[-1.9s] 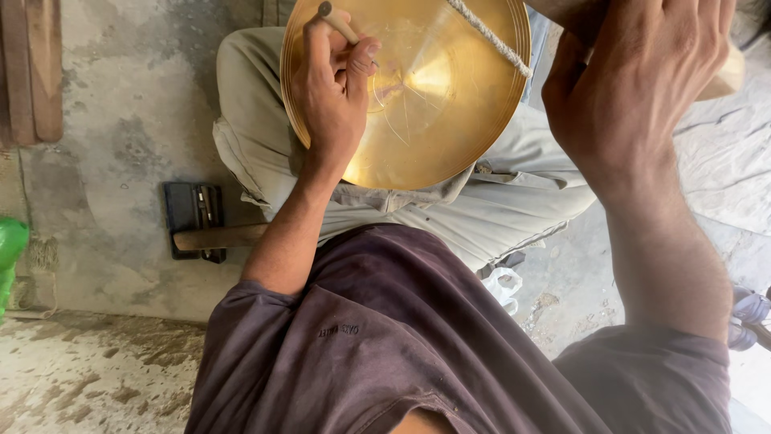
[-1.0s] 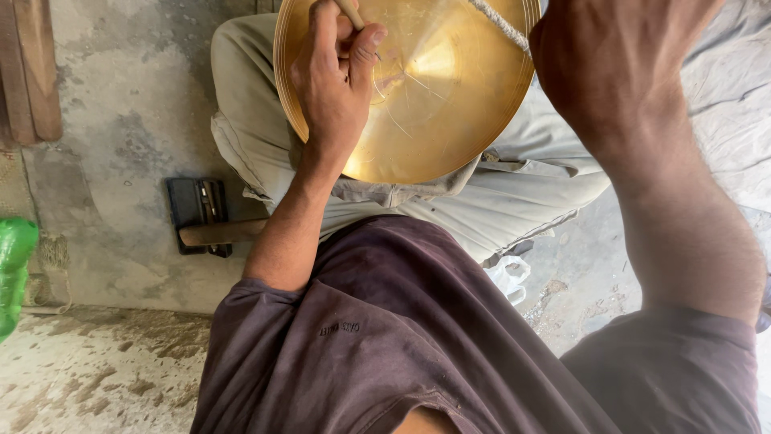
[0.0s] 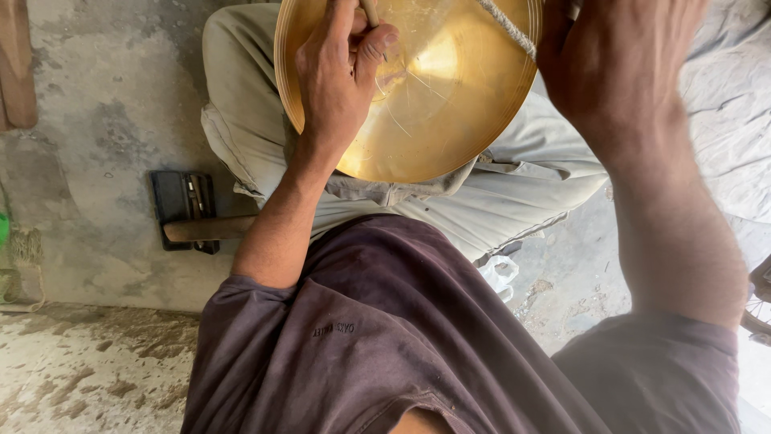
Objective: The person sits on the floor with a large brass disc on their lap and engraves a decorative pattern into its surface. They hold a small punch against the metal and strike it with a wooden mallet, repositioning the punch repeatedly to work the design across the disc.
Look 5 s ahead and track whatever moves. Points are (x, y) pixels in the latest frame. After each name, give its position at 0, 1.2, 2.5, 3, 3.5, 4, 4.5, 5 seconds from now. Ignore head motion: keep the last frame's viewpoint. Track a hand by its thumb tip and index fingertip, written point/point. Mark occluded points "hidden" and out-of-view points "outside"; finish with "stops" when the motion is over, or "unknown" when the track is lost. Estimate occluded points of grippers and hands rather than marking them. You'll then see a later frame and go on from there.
small engraving punch: (371, 13) (393, 28) (411, 35) (418, 39) (425, 42) (265, 5) (255, 69) (303, 148)
wooden mallet stick: hidden hidden (580, 44) (590, 54) (582, 63) (628, 143) (529, 185) (575, 197)
left hand: (398, 27)/outside (411, 42)/(385, 32) (419, 64)/(412, 19) (420, 70)/(414, 27) (423, 74)/(429, 21) (280, 9)/outside (281, 83)/(268, 85) (328, 154)/(314, 152)
right hand: outside (621, 25)/(594, 18) (583, 51)/(593, 12) (552, 66)/(608, 12) (552, 85)/(595, 45) (574, 167)/(596, 163) (489, 207)/(497, 200) (531, 205)/(544, 203)

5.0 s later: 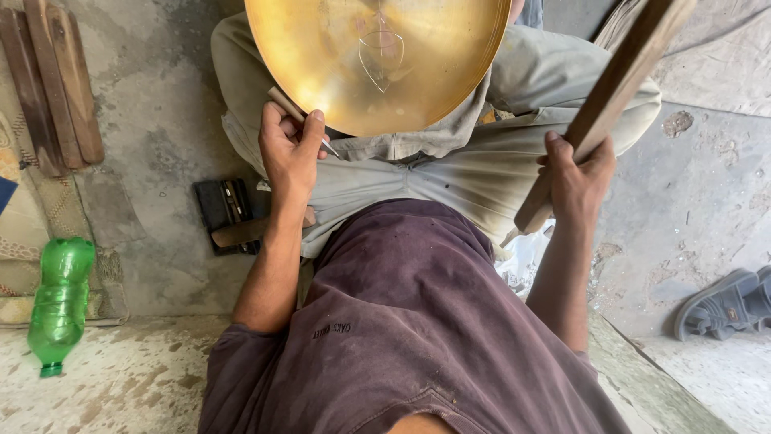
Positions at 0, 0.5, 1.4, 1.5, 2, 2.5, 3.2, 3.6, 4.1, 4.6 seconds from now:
small engraving punch: (293, 110) (231, 95) outside outside outside outside (432, 22) (428, 40) (425, 46) (427, 46)
wooden mallet stick: (605, 108) (600, 98) (628, 23) (622, 12) (611, 5) outside (596, 34) (578, 50) (574, 69) (560, 61)
left hand: (318, 112)/(304, 114) (262, 91)/(243, 85) outside outside (419, 4)/outside (438, 12)/outside (439, 44)/(431, 15) (434, 54)/(418, 47) (432, 62)/(413, 53) (428, 65)/(416, 51)
right hand: (552, 130)/(570, 127) (555, 102)/(566, 105) (571, 76)/(614, 39) (584, 54)/(629, 9) outside outside (588, 59)/(592, 12) (588, 69)/(585, 25) (589, 71)/(575, 35) (568, 94)/(576, 37)

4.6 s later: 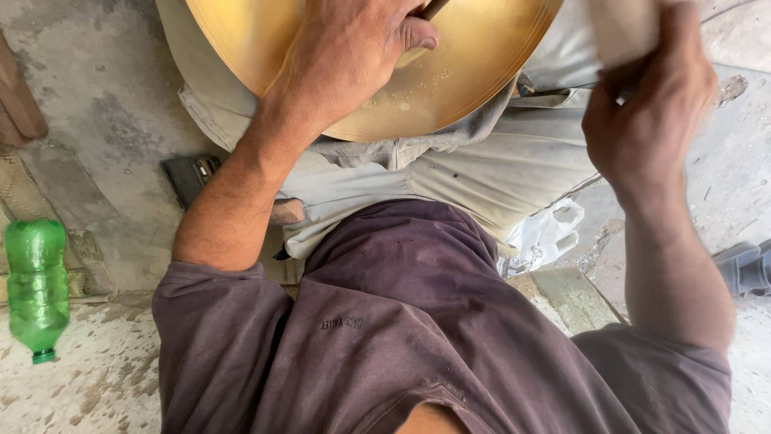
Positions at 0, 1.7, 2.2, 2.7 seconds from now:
wooden mallet stick: (626, 36) (691, 32) (612, 66) hidden
right hand: (627, 83)/(663, 4) (644, 58)/(708, 6) outside outside

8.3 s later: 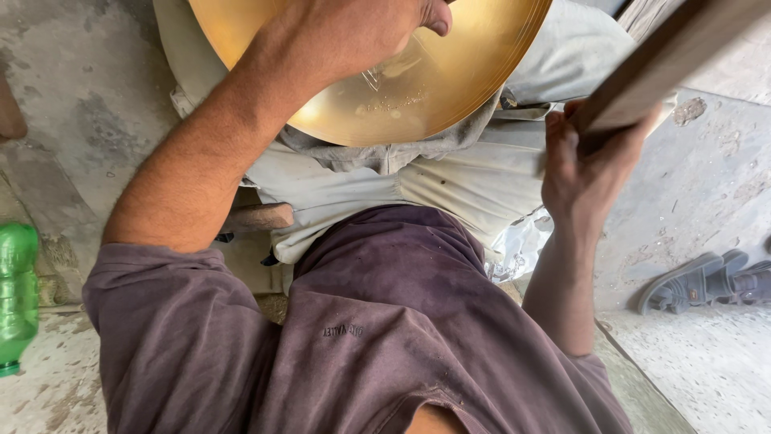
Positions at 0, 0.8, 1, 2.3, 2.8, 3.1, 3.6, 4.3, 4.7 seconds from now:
small engraving punch: (448, 2) (442, 3) outside hidden outside outside (323, 16) outside outside
wooden mallet stick: (663, 63) (593, 55) (584, 49) (655, 36) (600, 27) (603, 20) (673, 27) hidden hidden
right hand: (566, 115)/(616, 89) (566, 109)/(606, 75) (576, 96)/(616, 58) (590, 82)/(632, 47) (596, 66)/(635, 27) (605, 68)/(639, 29) (611, 90)/(708, 17) outside unknown

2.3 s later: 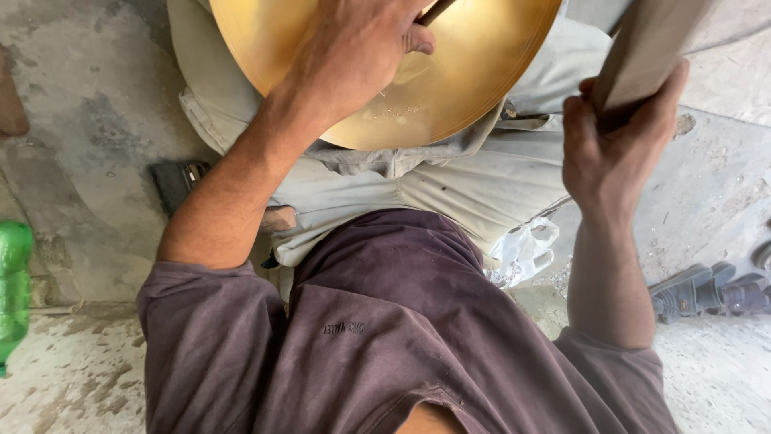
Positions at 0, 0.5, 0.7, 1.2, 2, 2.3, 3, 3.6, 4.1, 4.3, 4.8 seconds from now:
small engraving punch: hidden (422, 14) (417, 12) (345, 29) (345, 13) (344, 5) (351, 13) (359, 19) (372, 23) (377, 26) hidden
wooden mallet stick: (648, 58) (599, 48) (602, 41) (666, 51) hidden hidden hidden hidden hidden hidden (669, 51)
right hand: (588, 98)/(628, 67) (594, 83)/(631, 49) (603, 86)/(635, 52) (609, 106)/(698, 43) outside unknown

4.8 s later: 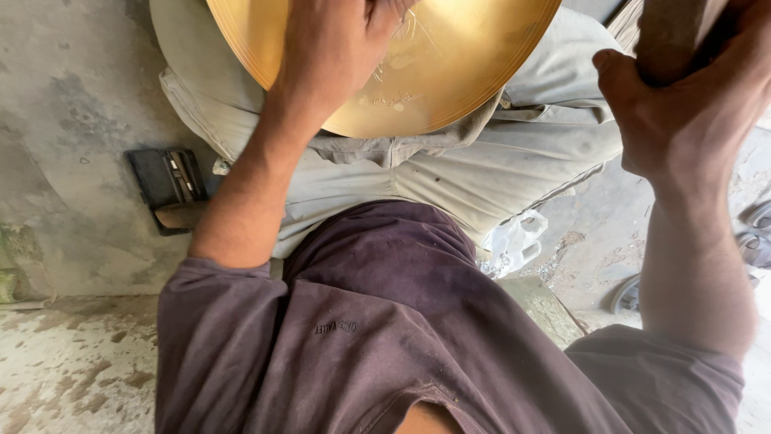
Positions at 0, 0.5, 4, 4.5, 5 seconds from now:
wooden mallet stick: (677, 36) (712, 23) (632, 32) (656, 37) (652, 33)
right hand: (640, 79)/(696, 33) (669, 78)/outside (616, 80)/(673, 12) (619, 73)/(644, 29) (623, 81)/(657, 28)

